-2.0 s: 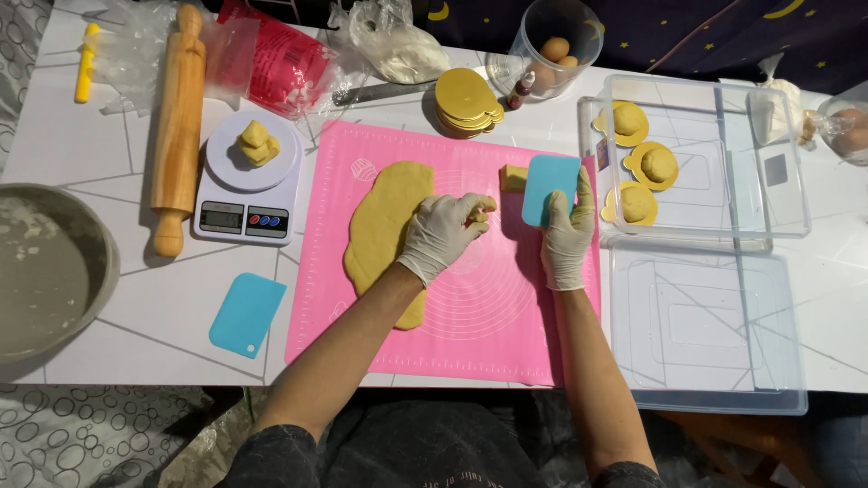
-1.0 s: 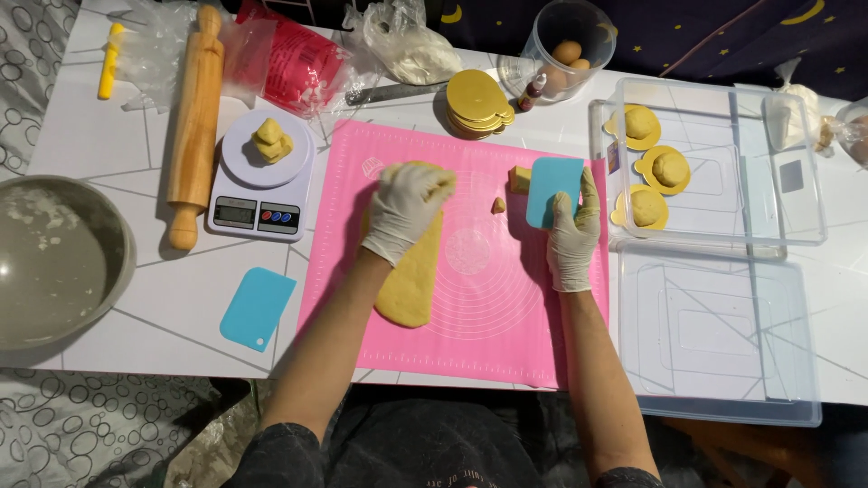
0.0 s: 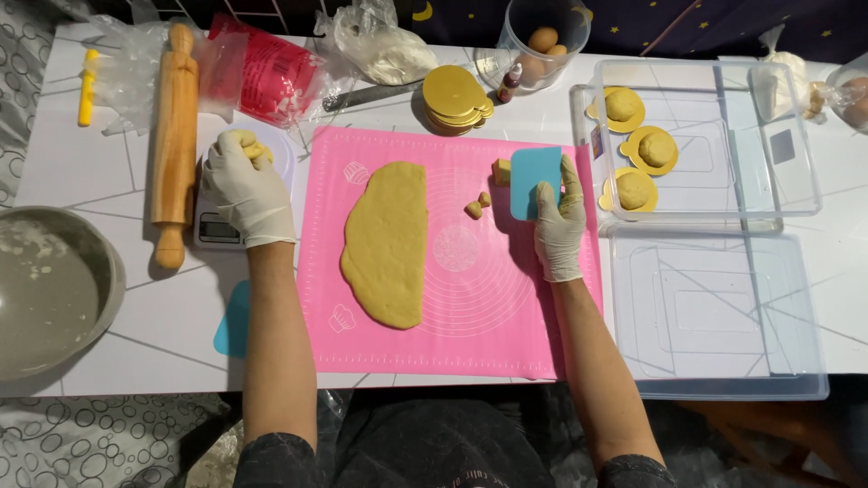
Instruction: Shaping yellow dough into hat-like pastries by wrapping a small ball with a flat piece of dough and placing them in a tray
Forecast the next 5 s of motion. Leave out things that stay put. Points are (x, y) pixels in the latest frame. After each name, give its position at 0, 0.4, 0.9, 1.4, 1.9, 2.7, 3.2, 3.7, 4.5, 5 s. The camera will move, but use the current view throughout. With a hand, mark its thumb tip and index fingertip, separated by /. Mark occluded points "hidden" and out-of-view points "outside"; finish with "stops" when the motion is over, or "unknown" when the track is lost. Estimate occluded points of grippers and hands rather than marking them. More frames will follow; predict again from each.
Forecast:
blue plastic dough scraper: (534, 182) (532, 182) (508, 194) (475, 207) (462, 179) (528, 177) (468, 205) (497, 175) (513, 176) (511, 177)
left hand: (258, 146)/(250, 144) (407, 174)/(399, 165) (469, 224)/(463, 210) (460, 225)/(458, 219) (452, 230)/(452, 221) (460, 216)/(453, 198) (458, 221)/(453, 217) (458, 227)/(452, 217) (249, 145)/(238, 136) (416, 188)/(414, 164)
right hand: (543, 184)/(566, 160) (540, 183)/(565, 157) (511, 201)/(535, 167) (484, 216)/(487, 171) (472, 194)/(479, 150) (537, 183)/(566, 151) (477, 215)/(482, 174) (506, 188)/(529, 156) (523, 178)/(547, 154) (523, 180)/(545, 156)

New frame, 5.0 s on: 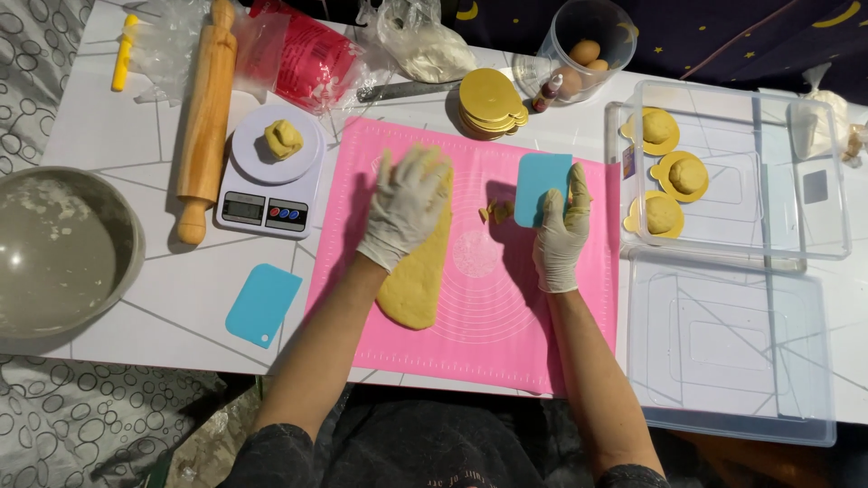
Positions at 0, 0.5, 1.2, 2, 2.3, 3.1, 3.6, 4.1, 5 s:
blue plastic dough scraper: (542, 188) (541, 189) (541, 189) (540, 189) (539, 189) (515, 198) (489, 209) (533, 184) (531, 187)
left hand: (445, 189)/(447, 164) (468, 212)/(469, 189) (467, 213)/(469, 190) (453, 198)/(459, 181) (343, 136)/(341, 105) (483, 234)/(478, 221) (469, 228)/(469, 222) (474, 236)/(473, 216) (289, 127)/(271, 96)
right hand: (555, 193)/(580, 170) (554, 193)/(580, 170) (554, 192)/(579, 170) (555, 192)/(579, 170) (552, 194)/(576, 173) (523, 206)/(545, 174) (499, 229)/(506, 180) (540, 197)/(569, 168) (546, 195)/(568, 172)

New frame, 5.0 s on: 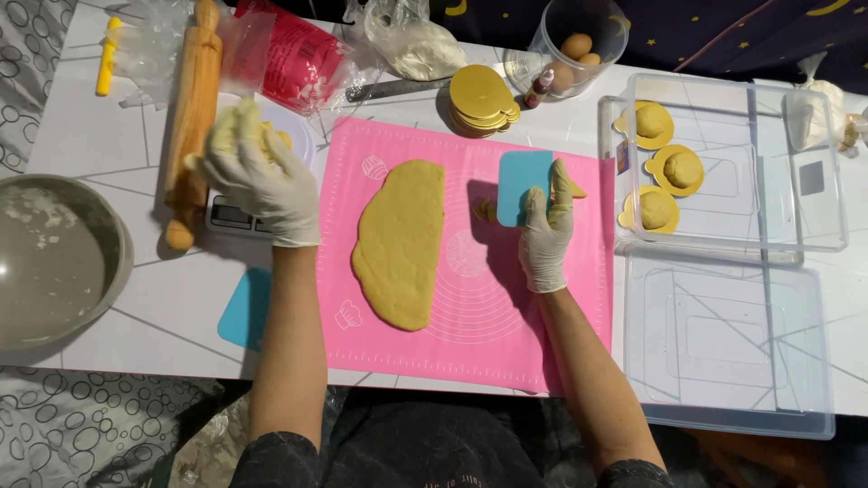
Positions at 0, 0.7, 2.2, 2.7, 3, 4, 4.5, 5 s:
blue plastic dough scraper: (523, 186) (526, 187) (517, 191) (490, 213) (485, 213) (535, 186) (542, 191) (532, 189)
small yellow dough scraps: (486, 210) (486, 210) (472, 225) (466, 223) (472, 219) (490, 209) stops
left hand: (272, 132)/(252, 101) (466, 216)/(459, 187) (481, 236)/(482, 204) (473, 231)/(464, 217) (468, 231)/(459, 220) (322, 131)/(318, 131) (279, 131)/(245, 103) (458, 204)/(458, 181)
right hand: (539, 193)/(560, 169) (539, 196)/(562, 172) (528, 196)/(559, 163) (500, 224)/(508, 178) (495, 221)/(502, 177) (553, 188)/(563, 167) (552, 192)/(540, 168) (546, 189)/(533, 167)

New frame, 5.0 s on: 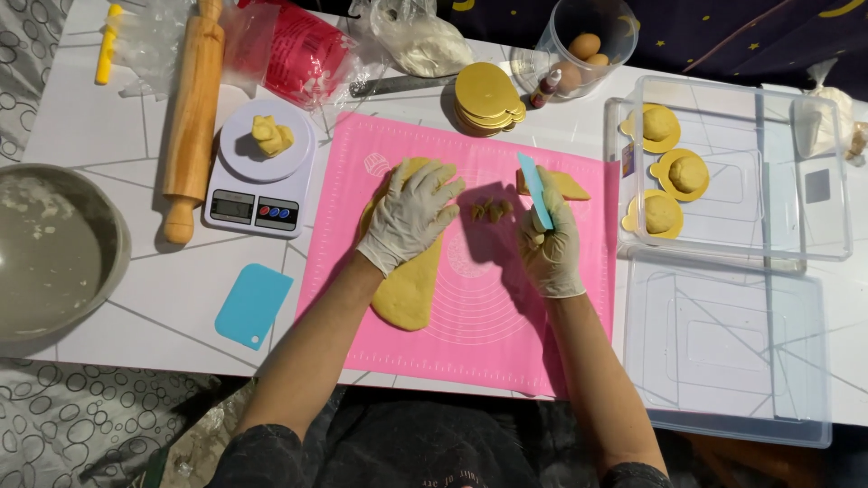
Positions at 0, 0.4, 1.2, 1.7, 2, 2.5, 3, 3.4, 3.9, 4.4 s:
blue plastic dough scraper: (534, 191) (534, 191) (546, 186) (477, 254) (497, 267) stops
yellow dough lump: (271, 136) (271, 136) (274, 123) (415, 177) (431, 190) (428, 188) (430, 189) (430, 185) (430, 181) (447, 186)
small yellow dough scraps: (491, 209) (491, 209) (491, 209) (491, 209) (491, 209) (475, 201) (526, 183) (508, 182) (503, 184) (490, 195)
left hand: (459, 205)/(459, 181) (454, 201)/(455, 180) (290, 130)/(276, 115) (402, 151)/(407, 144) (435, 169)/(434, 158) (428, 164)/(430, 157) (430, 168)/(431, 159) (434, 171)/(433, 157) (425, 189)/(427, 150) (441, 179)/(445, 160)
right hand: (548, 192)/(536, 170) (546, 190)/(537, 168) (561, 190)/(582, 161) (486, 250)/(481, 234) (492, 232)/(502, 226) (467, 215)/(470, 200) (533, 184)/(524, 188) (523, 175)/(505, 184) (513, 186)/(513, 166) (505, 182)/(523, 150)

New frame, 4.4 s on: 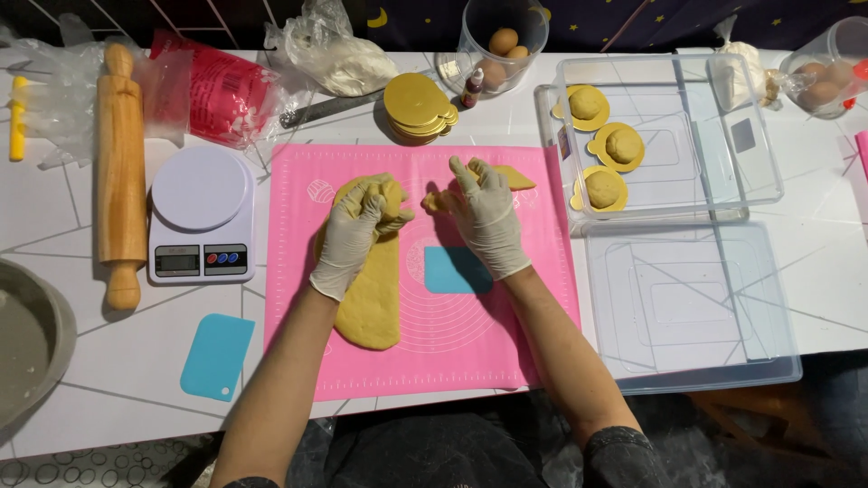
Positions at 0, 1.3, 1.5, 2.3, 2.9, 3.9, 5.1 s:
yellow dough lump: (387, 202) (417, 219) (419, 215) (429, 215) (434, 221) (440, 224) (425, 209)
small yellow dough scraps: (434, 202) (450, 181) stops
left hand: (381, 196)/(382, 176) (420, 212)/(417, 196) (421, 205)/(420, 195) (425, 209)/(430, 202) (431, 214)/(436, 209) (431, 213)/(437, 212) (428, 221)/(412, 183)
right hand: (444, 187)/(452, 154) (429, 213)/(425, 215) (434, 209)/(430, 211) (445, 198)/(437, 185) (434, 214)/(436, 195) (440, 195)/(443, 205) (426, 224)/(428, 195)

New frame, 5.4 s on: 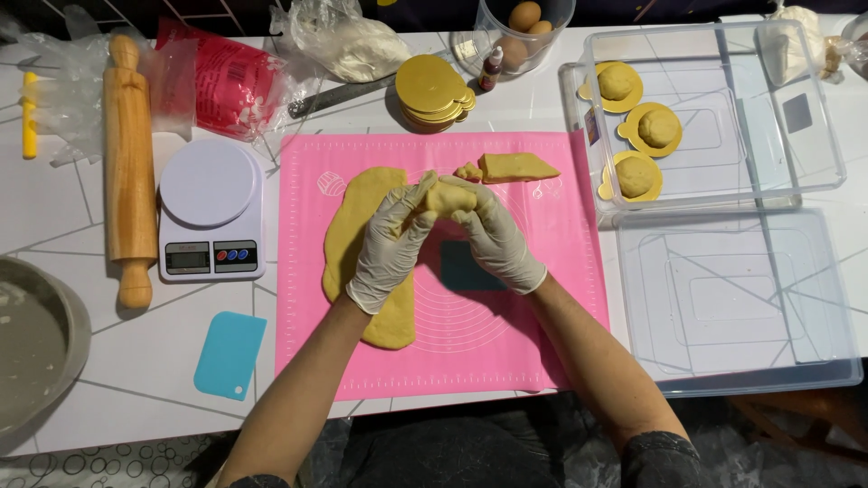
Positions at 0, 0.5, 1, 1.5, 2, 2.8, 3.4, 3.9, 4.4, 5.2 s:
yellow dough lump: (448, 198) (447, 208) (447, 208) (444, 204) (452, 214) (448, 207) (447, 213) (454, 203) (456, 213) (435, 206)
left hand: (435, 212)/(427, 177) (434, 215)/(426, 208) (433, 218)/(429, 201) (431, 206)/(427, 188) (440, 217)/(435, 202) (439, 217)/(422, 185) (437, 221)/(433, 197) (450, 223)/(439, 198) (451, 230)/(440, 214) (444, 220)/(421, 183)
right hand: (441, 203)/(435, 175) (430, 215)/(420, 221) (425, 218)/(412, 217) (438, 235)/(440, 185) (469, 193)/(443, 183) (445, 221)/(445, 210) (442, 221)/(432, 218) (456, 205)/(452, 193) (430, 237)/(440, 214) (442, 217)/(434, 216)

